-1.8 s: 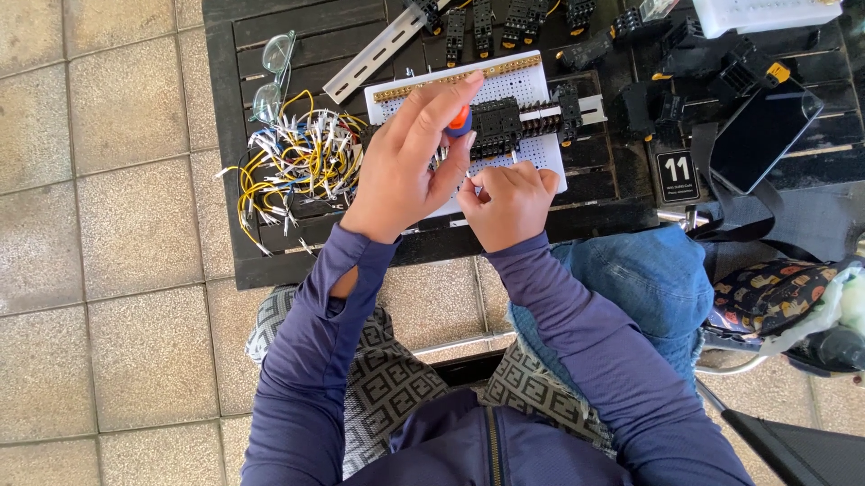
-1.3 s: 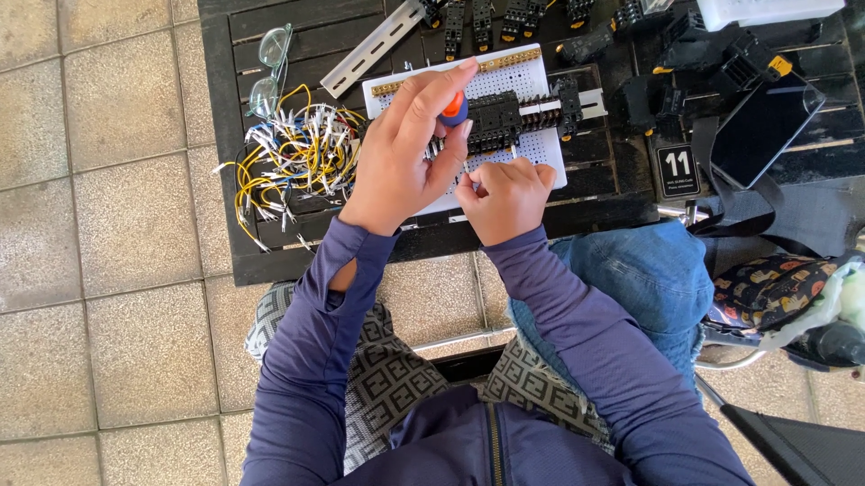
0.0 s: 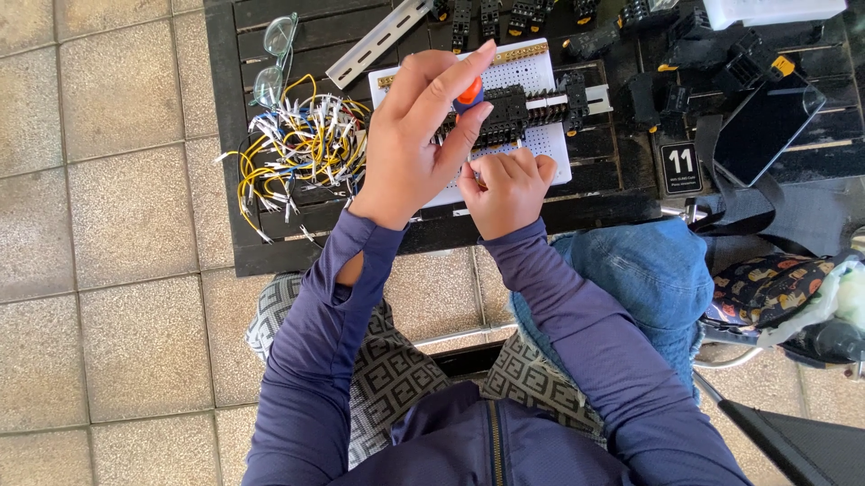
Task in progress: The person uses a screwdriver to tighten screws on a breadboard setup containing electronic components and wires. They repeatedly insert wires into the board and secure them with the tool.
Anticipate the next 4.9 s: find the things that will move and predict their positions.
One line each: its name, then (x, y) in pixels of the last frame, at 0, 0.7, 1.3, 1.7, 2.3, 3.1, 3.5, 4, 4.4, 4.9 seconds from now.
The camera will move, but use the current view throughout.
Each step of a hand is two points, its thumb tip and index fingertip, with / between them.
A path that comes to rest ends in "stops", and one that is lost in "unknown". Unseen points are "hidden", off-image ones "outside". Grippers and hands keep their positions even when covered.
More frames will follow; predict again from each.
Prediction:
orange and blue screwdriver: (468, 94) (470, 107) (472, 98) (470, 108) (463, 91) (489, 114) (492, 115) (501, 124) (506, 127) (521, 131)
short black wire with white ends: hidden hidden hidden hidden (466, 190) (508, 156) (507, 154) (520, 144) (514, 147) hidden
left hand: (481, 99)/(484, 50) (492, 105)/(498, 74) (473, 101)/(494, 52) (492, 112)/(499, 67) (473, 101)/(478, 45) (496, 114)/(511, 75) (497, 115)/(512, 81) (501, 120)/(517, 93) (506, 127)/(523, 95) (526, 137)/(546, 97)
right hand: (473, 165)/(481, 182) (475, 163)/(480, 183) (473, 163)/(481, 181) (482, 170)/(481, 181) (520, 156)/(529, 143) (508, 150)/(516, 140) (506, 156)/(507, 151) (521, 145)/(518, 143) (511, 147)/(514, 145) (515, 149)/(520, 156)

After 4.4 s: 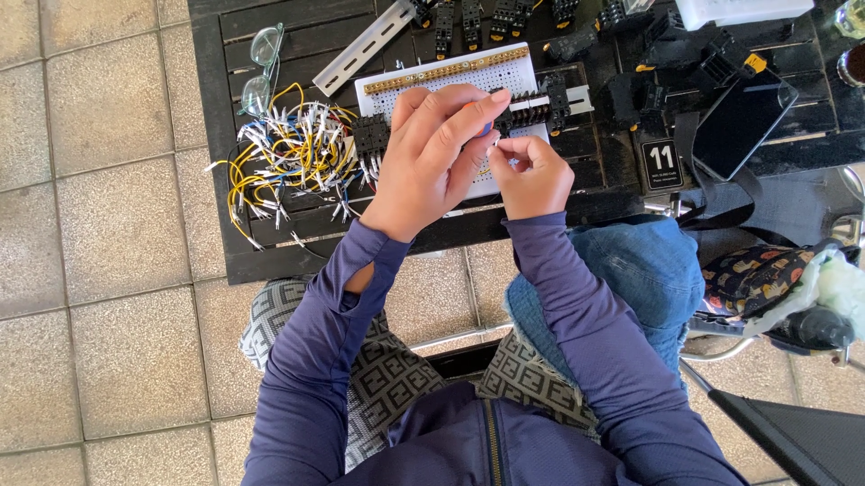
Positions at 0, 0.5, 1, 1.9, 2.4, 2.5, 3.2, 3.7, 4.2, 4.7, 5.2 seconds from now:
orange and blue screwdriver: (485, 128) (500, 131) (508, 120) (517, 121) (495, 150) (492, 155) (471, 182) hidden hidden hidden hidden
short black wire with white ends: (497, 149) hidden hidden (510, 172) (499, 160) (499, 157) (501, 155) (511, 197) stops
left hand: (486, 128)/(500, 97) (505, 138)/(522, 99) (506, 123)/(535, 86) (509, 111)/(550, 59) (469, 185)/(469, 170) (473, 186)/(470, 175) (471, 172)/(487, 166) (478, 172)/(485, 166) (488, 166)/(484, 173) (493, 175)/(491, 178) (495, 177)/(491, 179)
right hand: (495, 149)/(498, 146) (500, 150)/(505, 157) (494, 162)/(497, 161) (484, 173)/(501, 173) (482, 164)/(493, 154) (491, 162)/(495, 153) (495, 155)/(503, 155) (513, 138)/(521, 140) (548, 118)/(564, 94) (547, 132)/(568, 105) (520, 150)/(569, 100)

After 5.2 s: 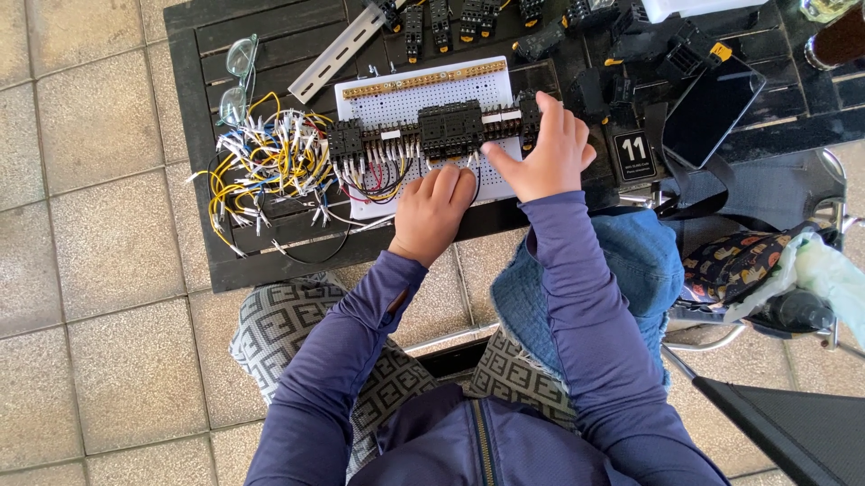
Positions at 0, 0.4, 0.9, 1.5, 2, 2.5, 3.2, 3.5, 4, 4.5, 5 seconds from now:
orange and blue screwdriver: hidden hidden hidden hidden hidden hidden hidden (461, 175) (382, 164) (433, 117) (458, 106)
left hand: (466, 176)/(463, 178) (465, 174)/(463, 179) (467, 174)/(461, 181) (461, 177)/(463, 179) (463, 176)/(464, 174) (465, 168)/(466, 161) (458, 167)/(474, 135) (456, 184)/(473, 142) (428, 145)/(398, 146) (471, 108)/(445, 106) (489, 95)/(470, 95)
right hand: (493, 149)/(538, 97) (477, 164)/(543, 98) (475, 164)/(526, 98) (477, 159)/(537, 93) (480, 158)/(535, 94) (481, 156)/(534, 95) (474, 165)/(530, 92) (466, 159)/(527, 92) (461, 174)/(523, 96) (462, 175)/(523, 93) (464, 176)/(507, 121)

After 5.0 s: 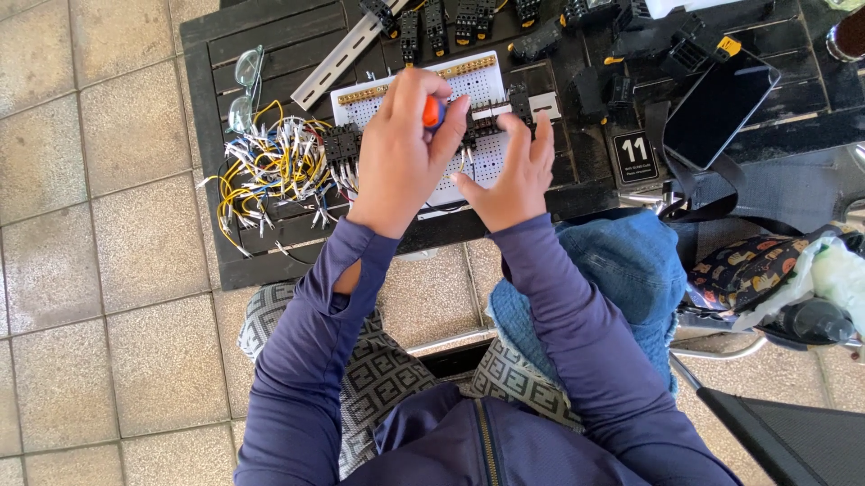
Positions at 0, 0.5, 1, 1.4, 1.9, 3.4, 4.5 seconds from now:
orange and blue screwdriver: (432, 113) (451, 90) (455, 78) hidden hidden hidden (185, 165)
left hand: (462, 102)/(444, 102) (473, 97)/(445, 85) (479, 76)/(438, 57) (476, 79)/(457, 55) (427, 130)/(502, 58) (456, 99)/(513, 73) (205, 168)/(201, 150)
right hand: (458, 179)/(500, 124) (444, 175)/(466, 184) (443, 177)/(469, 184) (447, 179)/(471, 182) (449, 181)/(470, 182) (451, 179)/(474, 170) (341, 205)/(340, 203)

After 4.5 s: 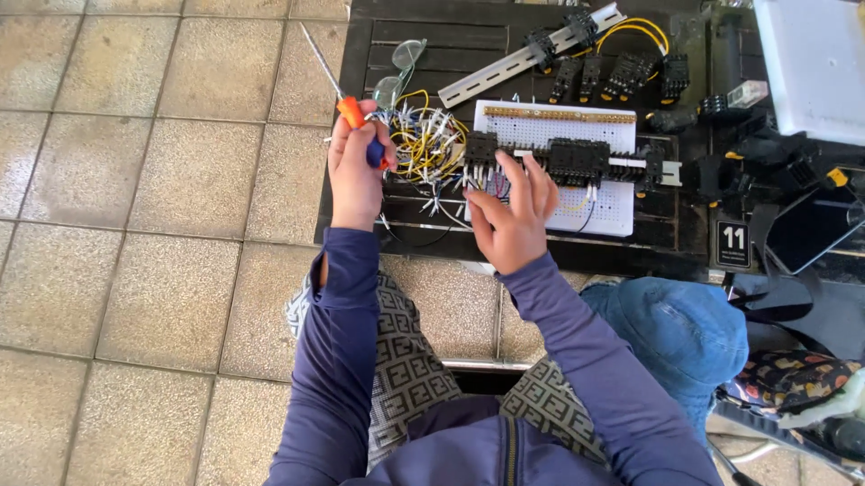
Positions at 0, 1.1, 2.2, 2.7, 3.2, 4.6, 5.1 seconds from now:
orange and blue screwdriver: (354, 116) (359, 106) (426, 134) stops
short yellow wire with white ends: hidden (495, 89) (557, 197) (557, 198) (559, 201) (562, 211) (562, 209)
left hand: (370, 125)/(373, 107) (379, 117)/(379, 101) (433, 153)/(439, 127) stops
right hand: (473, 198)/(473, 196) (498, 100)/(499, 99) (559, 197)/(555, 204) (558, 194)/(554, 208) (558, 194)/(554, 206) (559, 196)/(555, 196) (560, 198)/(554, 205)

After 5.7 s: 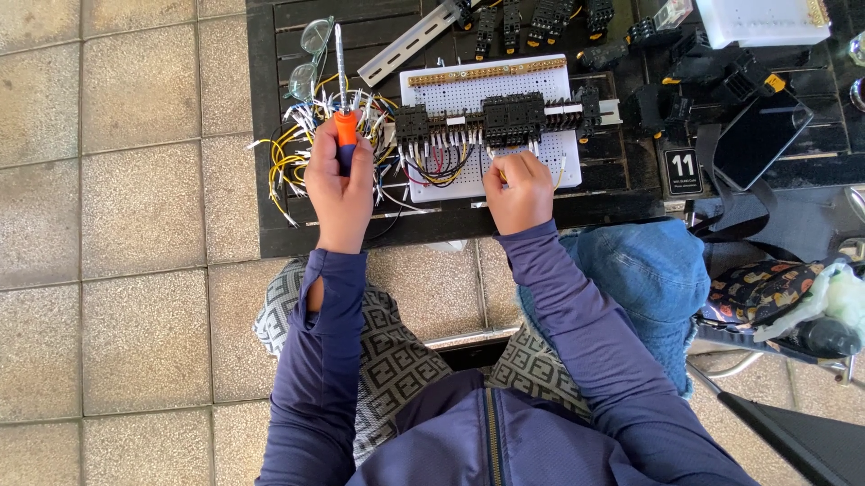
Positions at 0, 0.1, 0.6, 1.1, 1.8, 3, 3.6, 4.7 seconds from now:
orange and blue screwdriver: (346, 127) (345, 127) (343, 128) (346, 127) (343, 127) (403, 140) (478, 86) hidden
left hand: (357, 147)/(356, 120) (357, 147)/(356, 119) (355, 149)/(353, 120) (358, 150)/(357, 122) (355, 147)/(353, 118) (421, 152)/(385, 116) (483, 91)/(472, 41) (501, 85)/(531, 44)

